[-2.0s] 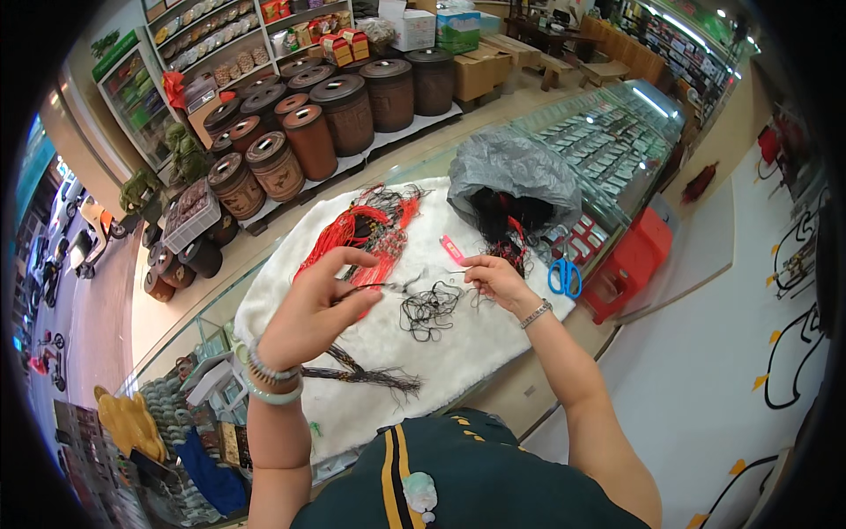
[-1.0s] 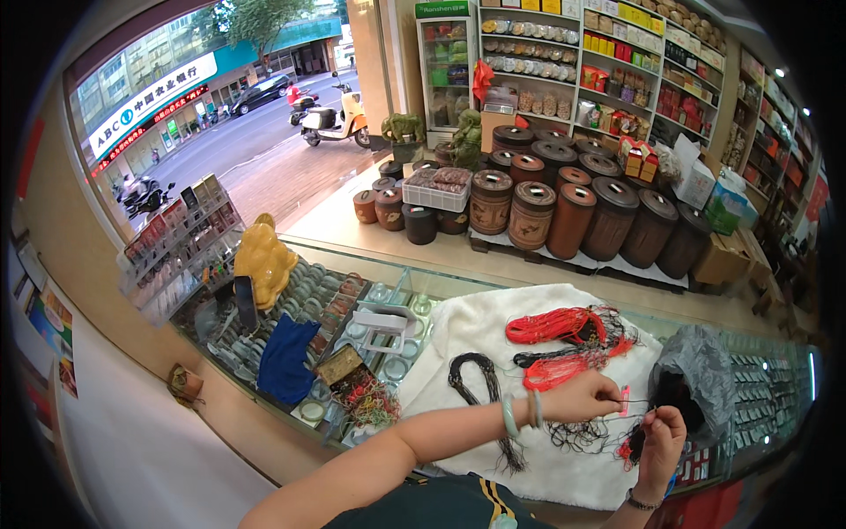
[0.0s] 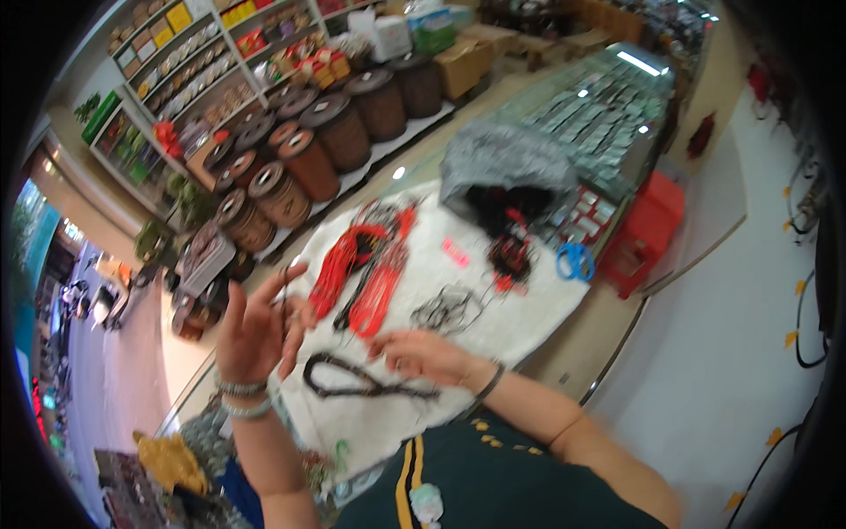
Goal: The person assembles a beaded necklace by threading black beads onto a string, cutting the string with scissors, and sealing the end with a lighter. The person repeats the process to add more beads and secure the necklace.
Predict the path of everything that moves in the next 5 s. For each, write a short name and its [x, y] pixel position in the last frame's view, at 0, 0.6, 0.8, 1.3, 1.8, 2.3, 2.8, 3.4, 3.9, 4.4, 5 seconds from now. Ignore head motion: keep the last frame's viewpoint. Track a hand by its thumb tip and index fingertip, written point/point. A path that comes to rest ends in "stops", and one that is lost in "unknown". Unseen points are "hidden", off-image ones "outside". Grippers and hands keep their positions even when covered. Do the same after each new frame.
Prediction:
black beaded cord necklace: [330, 321] [345, 347] [340, 349] [342, 359] [401, 401] [428, 383] [446, 379] [447, 377] [410, 369] [404, 370] [406, 377]
blue-handled scissors: [575, 259] [575, 259] [575, 259] [575, 259] [575, 259] [575, 259] [575, 259] [575, 259] [566, 255] [602, 273] [474, 380]
left hand: [228, 277]/[297, 263] [238, 305]/[296, 288] [241, 307]/[300, 292] [261, 325]/[303, 306] [392, 411]/[401, 399] [438, 427]/[423, 394] [449, 404]/[455, 390] [418, 368]/[427, 365] [396, 363]/[401, 361] [388, 361]/[392, 358] [397, 376]/[405, 367]
right hand: [387, 351]/[369, 348] [411, 364]/[399, 370] [410, 362]/[399, 367] [408, 366]/[399, 372] [431, 379]/[421, 385] [455, 385]/[439, 385] [466, 374]/[451, 376] [465, 380]/[454, 386] [562, 262]/[574, 263] [596, 267]/[604, 277] [478, 402]/[495, 367]

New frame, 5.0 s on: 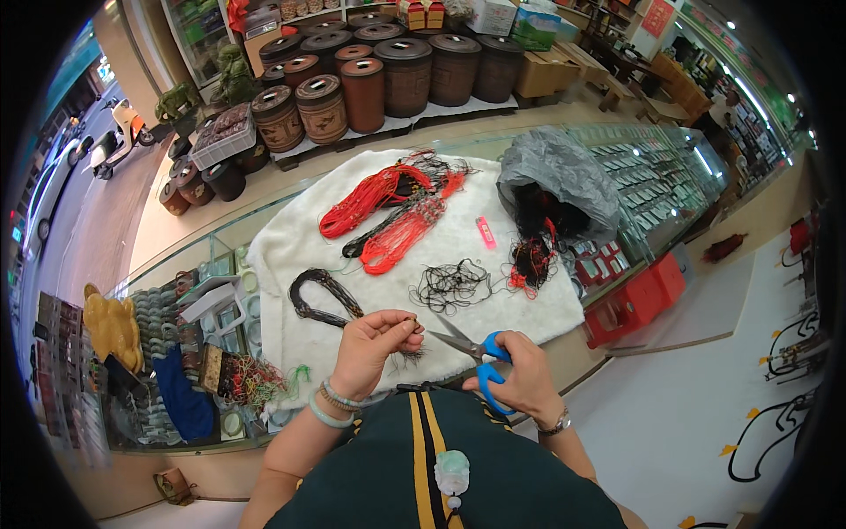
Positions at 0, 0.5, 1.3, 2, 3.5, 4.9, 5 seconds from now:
blue-handled scissors: [478, 354] [473, 349] [465, 353] [467, 356] [591, 282] stops
pink lighter: [486, 233] [486, 233] [486, 233] [486, 233] [486, 233] [431, 331] [436, 326]
left hand: [406, 322]/[415, 316] [406, 330]/[414, 321] [409, 336]/[416, 325] [418, 337]/[424, 327] [395, 334]/[400, 326] stops
right hand: [469, 377]/[497, 350] [479, 363]/[498, 347] [468, 364]/[485, 352] [469, 369]/[486, 356] [553, 249]/[552, 246] [405, 335]/[409, 330] [409, 333]/[411, 332]

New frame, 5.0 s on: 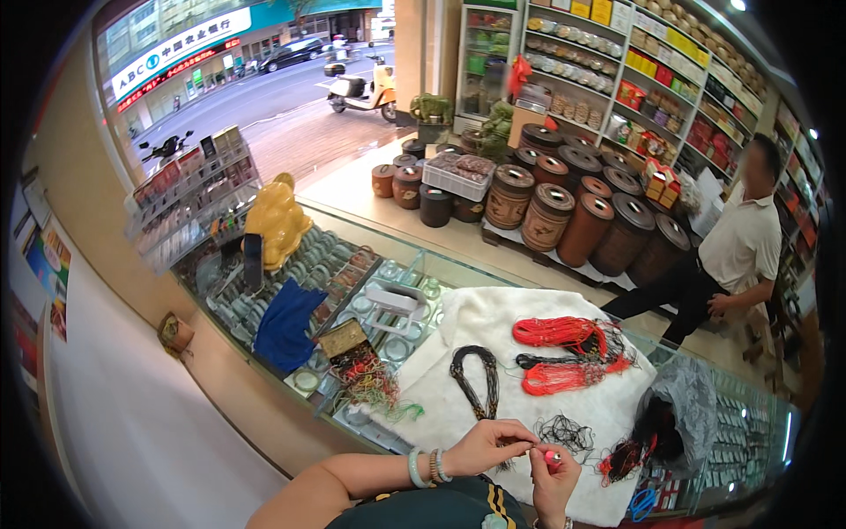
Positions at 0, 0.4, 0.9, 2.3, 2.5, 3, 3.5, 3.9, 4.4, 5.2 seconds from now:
black beaded cord necklace: [534, 446] [535, 450] [529, 446] [531, 453] [530, 453] [523, 462] [523, 462] [523, 462] [523, 462] [520, 456]
pink lighter: [551, 458] [554, 463] [552, 453] [548, 465] [542, 470] [535, 473] [535, 472] [533, 472] [532, 473] [534, 483]
left hand: [527, 446]/[537, 441] [526, 450]/[534, 447] [525, 445]/[531, 443] [524, 451]/[530, 447] [520, 450]/[529, 446] [515, 458]/[525, 455] [514, 460]/[524, 456] [515, 459]/[524, 456] [515, 460]/[526, 456] [513, 455]/[519, 451]
right hand: [533, 449]/[534, 450] [535, 454]/[535, 455] [532, 449]/[533, 449] [526, 461]/[535, 452] [522, 465]/[532, 456] [516, 470]/[526, 458] [517, 468]/[528, 457] [516, 468]/[525, 459] [514, 470]/[522, 458] [520, 472]/[534, 453]

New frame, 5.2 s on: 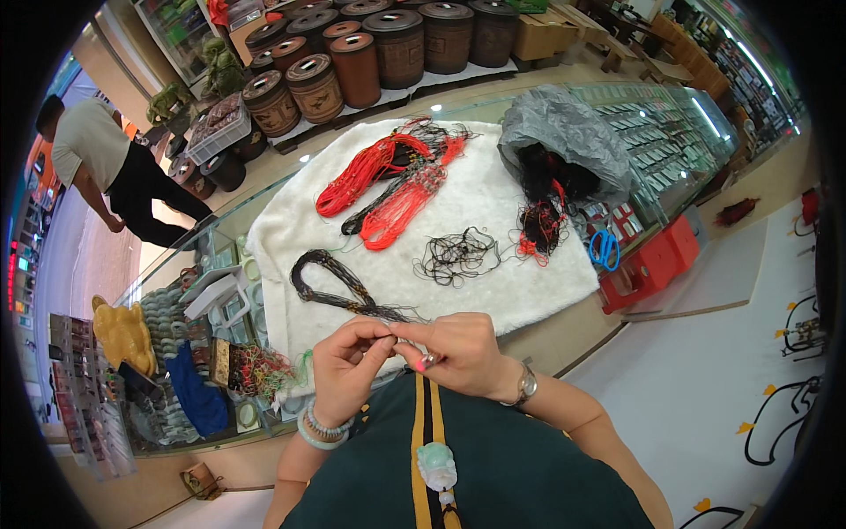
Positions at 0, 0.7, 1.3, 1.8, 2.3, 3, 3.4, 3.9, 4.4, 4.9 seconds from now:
black beaded cord necklace: [393, 337] [388, 338] [402, 341] [401, 336] [402, 335] [398, 338] [398, 337] [395, 343] [396, 332] [358, 355]
pink lighter: [424, 360] [421, 344] [435, 319] [434, 332] [428, 336] [423, 341] [424, 340] [443, 291] [433, 307] [501, 184]
left hand: [387, 341]/[390, 332] [389, 337]/[394, 327] [395, 340]/[404, 334] [394, 338]/[398, 327] [393, 339]/[397, 328] [392, 340]/[396, 329] [390, 341]/[395, 331] [383, 342]/[393, 335] [380, 340]/[397, 330] [347, 349]/[360, 343]
right hand: [411, 351]/[397, 326] [397, 341]/[394, 323] [407, 328]/[398, 328] [411, 345]/[419, 334] [414, 345]/[420, 328] [410, 345]/[414, 329] [408, 353]/[418, 328] [428, 296]/[433, 304] [426, 315]/[422, 308] [501, 188]/[502, 182]

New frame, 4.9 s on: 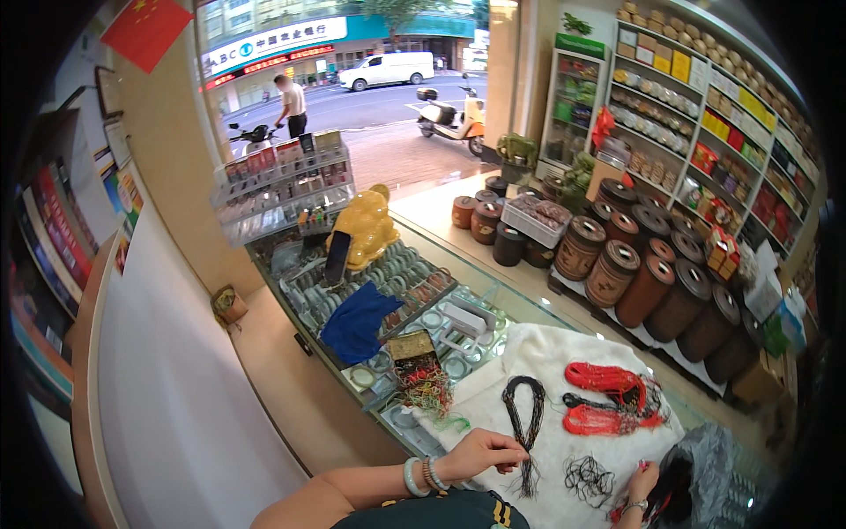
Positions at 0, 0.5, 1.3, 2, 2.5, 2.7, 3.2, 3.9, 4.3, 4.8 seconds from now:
black beaded cord necklace: [517, 462] [529, 457] [518, 414] [522, 418] [509, 417] [505, 414] [509, 426] [527, 439] [518, 436] [515, 456]
left hand: [520, 453]/[525, 458] [522, 458]/[533, 448] [469, 375]/[475, 384] [488, 399]/[520, 377] [505, 411]/[526, 372] [503, 409]/[522, 374] [493, 426]/[525, 398] [520, 452]/[541, 456] [483, 412]/[484, 422] [462, 435]/[458, 435]
right hand: [640, 469]/[644, 466] [534, 468]/[528, 461] [571, 448]/[555, 444] [548, 441]/[557, 448] [526, 451]/[537, 444] [524, 454]/[527, 446] [532, 453]/[529, 442] [528, 465]/[532, 423] [563, 455]/[548, 460] [572, 480]/[561, 485]

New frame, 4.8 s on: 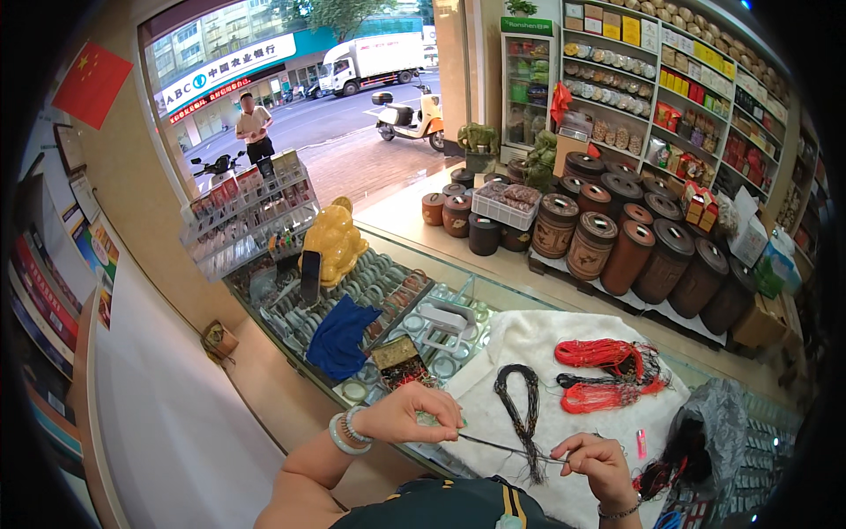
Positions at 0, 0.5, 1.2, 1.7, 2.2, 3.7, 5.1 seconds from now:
black beaded cord necklace: [509, 450] [487, 460] [519, 446] [476, 441] [483, 413] [521, 405] [508, 401]
left hand: [451, 437]/[447, 437] [447, 452]/[461, 439] [500, 448]/[504, 462] [490, 410]/[515, 411] [475, 371]/[496, 374] [520, 366]/[529, 371] [496, 366]/[493, 370]
right hand: [573, 465]/[563, 471] [537, 471]/[528, 477] [542, 450]/[532, 443] [487, 462]/[477, 467] [516, 434]/[505, 437] [531, 449]/[525, 458] [524, 431]/[524, 442]

